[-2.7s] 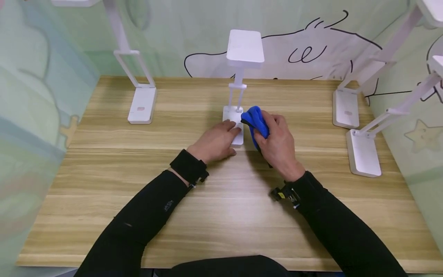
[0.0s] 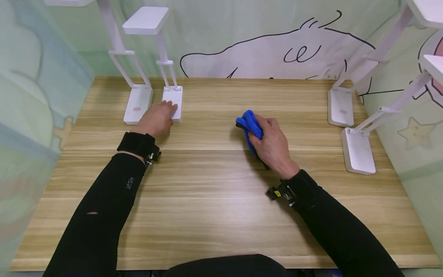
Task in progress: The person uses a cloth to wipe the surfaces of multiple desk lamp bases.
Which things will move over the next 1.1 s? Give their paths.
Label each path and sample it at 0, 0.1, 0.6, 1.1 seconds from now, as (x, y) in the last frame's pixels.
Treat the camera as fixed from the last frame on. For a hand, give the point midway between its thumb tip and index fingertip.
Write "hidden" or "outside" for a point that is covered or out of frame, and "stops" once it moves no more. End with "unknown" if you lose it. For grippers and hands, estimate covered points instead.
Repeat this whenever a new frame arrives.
left hand: (179, 113) (179, 113) (204, 121) unknown

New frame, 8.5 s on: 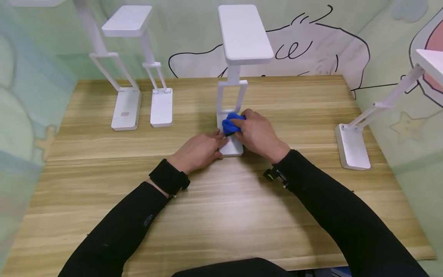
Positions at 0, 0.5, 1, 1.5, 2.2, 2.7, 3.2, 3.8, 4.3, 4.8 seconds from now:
blue cloth with black trim: (234, 125) (236, 122) (237, 137) (239, 138) (240, 132) (237, 127) (241, 144) (233, 131) (239, 127) (239, 130)
right hand: (234, 126) (238, 123) (239, 137) (241, 138) (242, 131) (238, 128) (245, 145) (236, 136) (242, 133) (242, 131)

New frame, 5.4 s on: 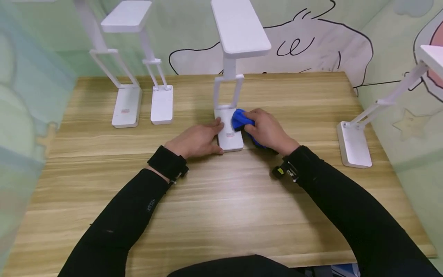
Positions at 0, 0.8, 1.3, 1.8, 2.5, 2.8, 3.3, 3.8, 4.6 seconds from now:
blue cloth with black trim: (244, 123) (248, 128) (247, 147) (241, 125) (256, 139) (232, 145) (222, 159) (238, 157) (257, 144)
right hand: (249, 121) (250, 126) (253, 146) (246, 122) (255, 143) (237, 151) (228, 162) (243, 161) (256, 141)

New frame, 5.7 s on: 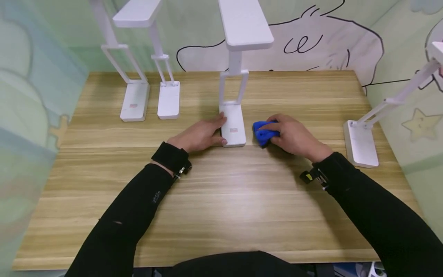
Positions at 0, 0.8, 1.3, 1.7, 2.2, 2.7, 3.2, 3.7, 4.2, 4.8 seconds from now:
blue cloth with black trim: (264, 133) (236, 128) (216, 131) (227, 117) (223, 125) (224, 120) (207, 110) (210, 112) (209, 117) (209, 136)
left hand: (232, 130) (238, 118) (222, 113) (228, 111) (229, 124) (229, 120) (212, 98) (217, 98) (213, 101) (216, 120)
right hand: (269, 134) (241, 119) (230, 139) (244, 125) (241, 124) stops

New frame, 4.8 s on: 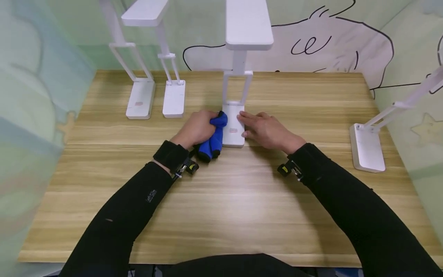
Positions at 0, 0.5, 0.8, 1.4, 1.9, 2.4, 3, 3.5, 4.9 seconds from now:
blue cloth with black trim: (214, 136) (221, 137) (224, 148) (202, 146) (222, 138) (224, 123) (227, 131) (223, 146) (218, 146)
left hand: (221, 120) (229, 129) (231, 146) (212, 135) (228, 132) (230, 121) (234, 134) (229, 148) (222, 126)

